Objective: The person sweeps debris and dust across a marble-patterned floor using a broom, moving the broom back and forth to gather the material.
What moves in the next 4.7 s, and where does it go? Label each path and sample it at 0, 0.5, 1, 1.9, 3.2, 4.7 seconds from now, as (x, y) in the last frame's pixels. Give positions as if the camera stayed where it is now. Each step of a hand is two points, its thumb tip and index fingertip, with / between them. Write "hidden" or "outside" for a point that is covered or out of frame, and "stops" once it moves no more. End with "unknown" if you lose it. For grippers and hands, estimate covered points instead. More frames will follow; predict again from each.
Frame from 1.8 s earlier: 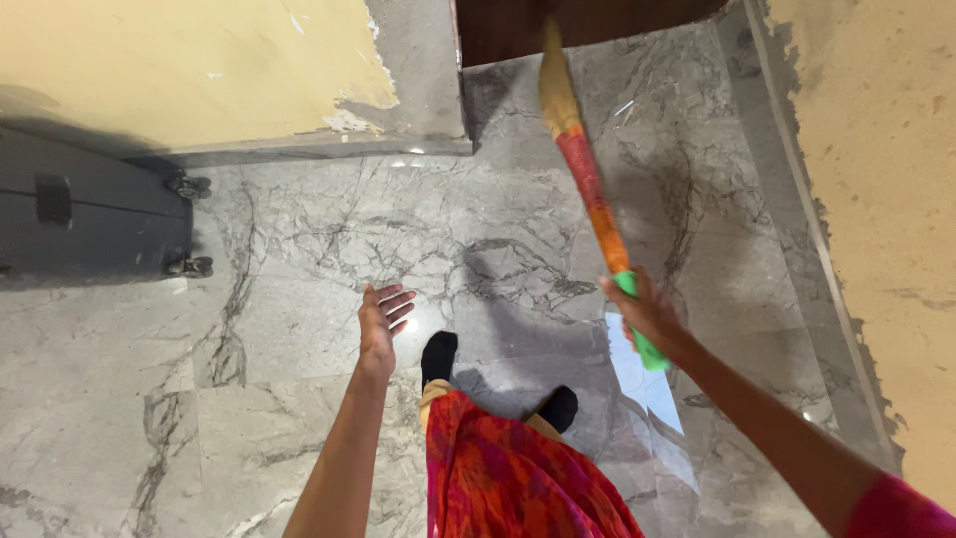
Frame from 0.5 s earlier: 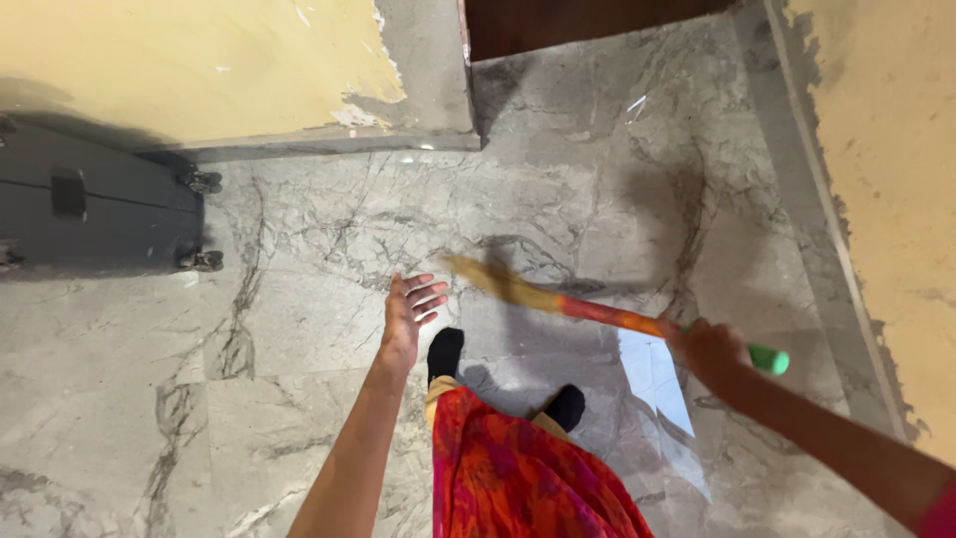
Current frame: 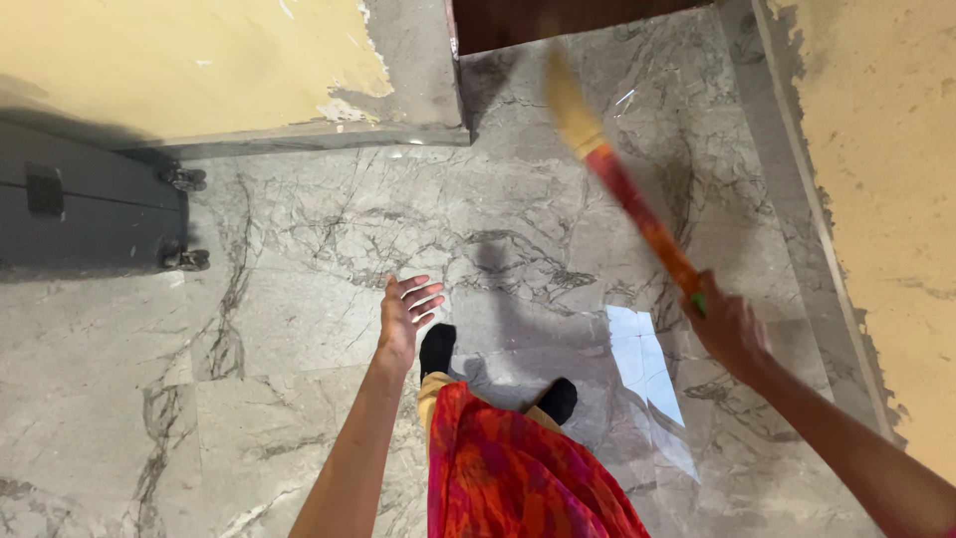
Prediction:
grass broom with red, orange and green handle: (630, 202) (633, 278) (565, 278) (528, 331) (653, 275) (613, 310)
left hand: (389, 279)/(428, 279) (379, 279)/(412, 278) (394, 278)/(429, 278) (410, 280)/(442, 279) (410, 279)/(434, 283) (447, 259)/(477, 266)
right hand: (682, 301)/(699, 286) (704, 303)/(728, 298) (662, 351)/(693, 335) (632, 368)/(637, 347) (656, 364)/(662, 382) (578, 328)/(581, 335)

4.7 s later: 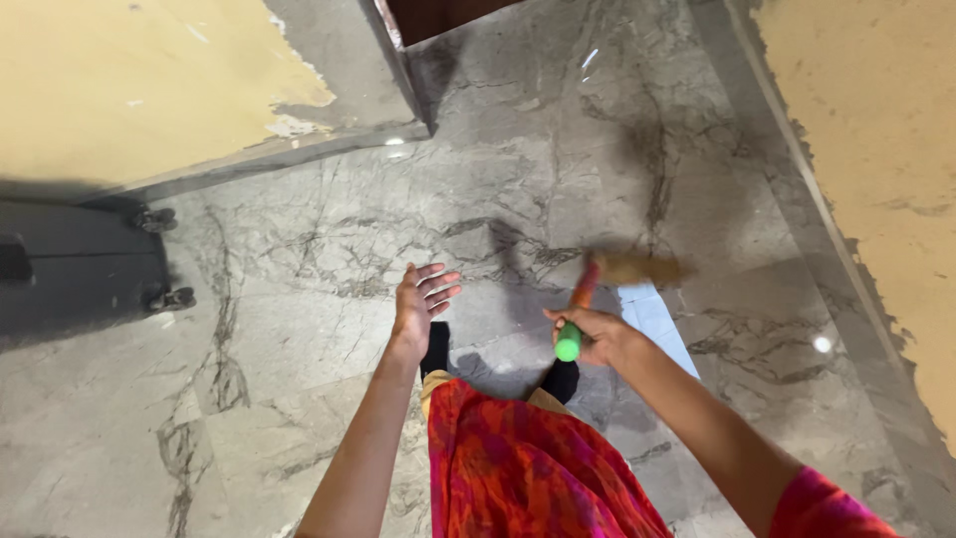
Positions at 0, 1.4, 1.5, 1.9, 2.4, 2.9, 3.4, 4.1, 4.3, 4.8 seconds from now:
grass broom with red, orange and green handle: (586, 287) (723, 258) (697, 310) (565, 245) (658, 264) (537, 231) (646, 270) (603, 139) (611, 261) (541, 167)
left hand: (409, 265)/(443, 267) (401, 250)/(438, 251) (397, 252)/(436, 250) (391, 246)/(432, 245) (398, 253)/(436, 254) (381, 257)/(418, 258) (382, 252)/(420, 252) (397, 244)/(434, 246) (385, 255)/(428, 255) (390, 275)/(423, 272)
right hand: (554, 311)/(559, 317) (700, 297)/(693, 308) (675, 307)/(673, 319) (551, 274)/(556, 286) (594, 328)/(591, 322) (553, 293)/(551, 293) (598, 317)/(594, 317) (568, 249)/(581, 245) (564, 320)/(578, 325) (558, 255)/(559, 260)

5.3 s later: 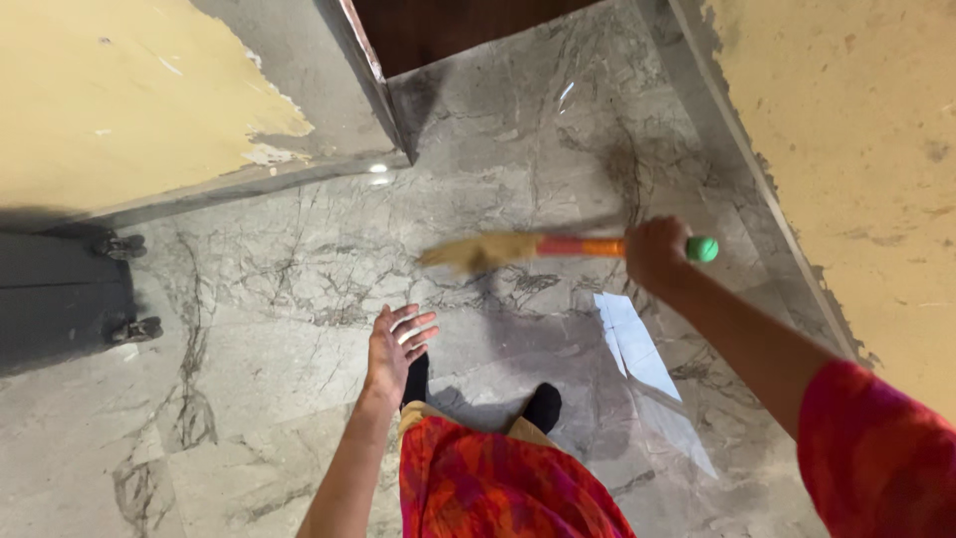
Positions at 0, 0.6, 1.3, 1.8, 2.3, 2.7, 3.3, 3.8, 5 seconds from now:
grass broom with red, orange and green handle: (568, 247) (558, 348) (564, 232) (632, 292) (620, 282) (675, 239) (629, 320) (682, 201) (604, 155)
left hand: (383, 308)/(417, 306) (372, 306)/(410, 304) (374, 304)/(410, 301) (369, 310)/(406, 308) (378, 298)/(415, 297) (377, 297)/(412, 297) (419, 262)/(450, 266) (446, 227)/(473, 238) (452, 146)/(479, 166)
right hand: (640, 259)/(645, 249) (639, 340)/(645, 329) (654, 325)/(684, 321) (716, 304)/(737, 293) (720, 346)/(749, 344) (754, 298)/(789, 301) (610, 321)/(606, 331) (653, 293)/(660, 296) (633, 256)/(640, 245)

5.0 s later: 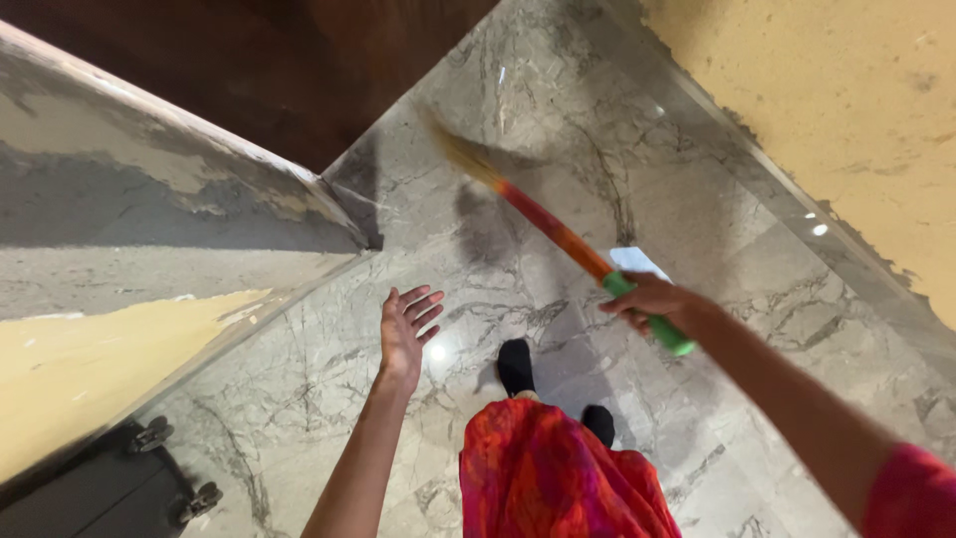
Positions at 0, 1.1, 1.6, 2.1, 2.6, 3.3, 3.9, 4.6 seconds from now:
grass broom with red, orange and green handle: (541, 218) (579, 291) (675, 239) (580, 217) (598, 337) (623, 309) (603, 242) (562, 247)
left hand: (392, 289)/(427, 288) (429, 268)/(462, 270) (438, 264)/(472, 266) (433, 297)/(467, 297) (422, 323)/(457, 321) (400, 351)/(435, 341) (390, 360)/(427, 349) (410, 341)/(445, 334)
right hand: (606, 308)/(610, 288) (547, 330)/(561, 341) (621, 300)/(636, 307) (606, 298)/(610, 298) (579, 377)/(589, 379) (572, 337)/(582, 339) (596, 322)/(607, 325) (608, 316)/(611, 315)

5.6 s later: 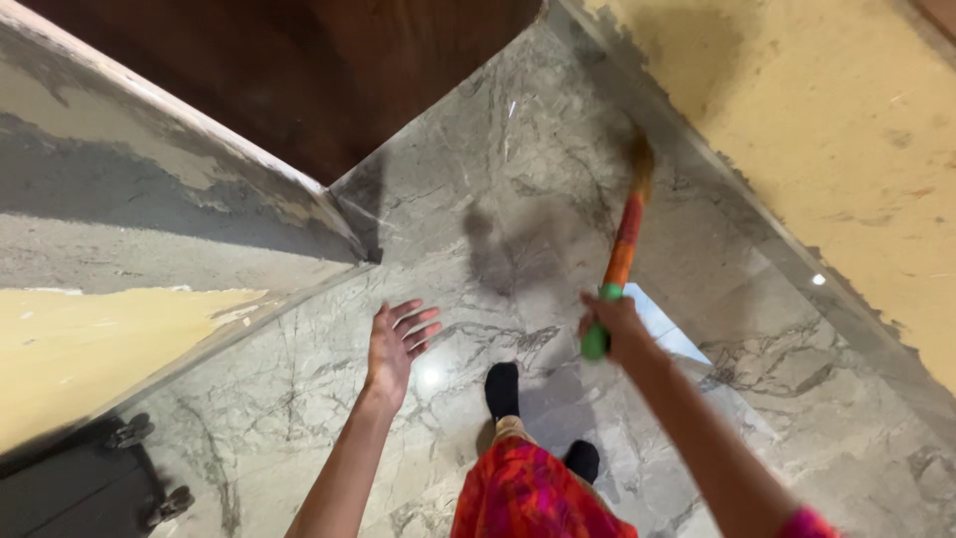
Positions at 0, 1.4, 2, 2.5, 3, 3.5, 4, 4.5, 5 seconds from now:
grass broom with red, orange and green handle: (627, 236) (516, 308) (547, 361) (460, 302) (500, 271) (534, 363) (487, 294) (506, 270) (526, 373)
left hand: (383, 304)/(420, 303) (373, 311)/(410, 306) (340, 373)/(381, 362) (301, 425)/(344, 404) (298, 457)/(339, 431) (302, 456)/(344, 429) (307, 449)/(349, 422) stops
right hand: (581, 290)/(602, 287) (501, 363)/(516, 362) (510, 406)/(510, 400) (524, 391)/(547, 379) (565, 305)/(581, 288) (628, 343)/(623, 324) (591, 335)/(607, 316) (578, 307)/(603, 297) (607, 370)/(610, 352)

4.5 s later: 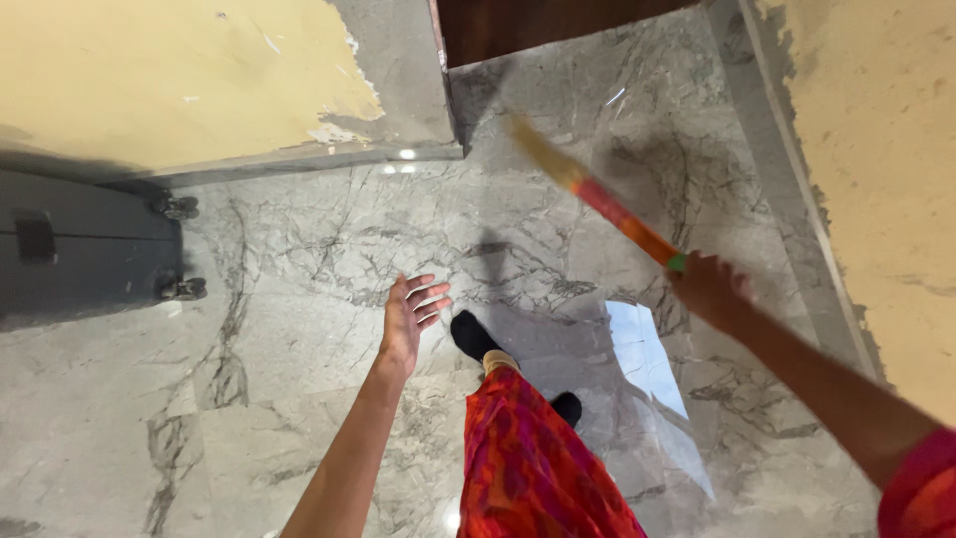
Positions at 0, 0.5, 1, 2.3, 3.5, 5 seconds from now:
grass broom with red, orange and green handle: (615, 214) (589, 312) (569, 239) (611, 229) (641, 311) (704, 204)
left hand: (398, 277)/(432, 277) (391, 280)/(428, 281) (400, 291)/(435, 289) (365, 283)/(402, 280) (400, 263)/(435, 268) (412, 257)/(448, 261)
right hand: (669, 272)/(695, 274) (670, 337)/(679, 324) (635, 337)/(652, 320) (657, 276)/(677, 286) (618, 304)/(628, 312) (670, 280)/(679, 291)

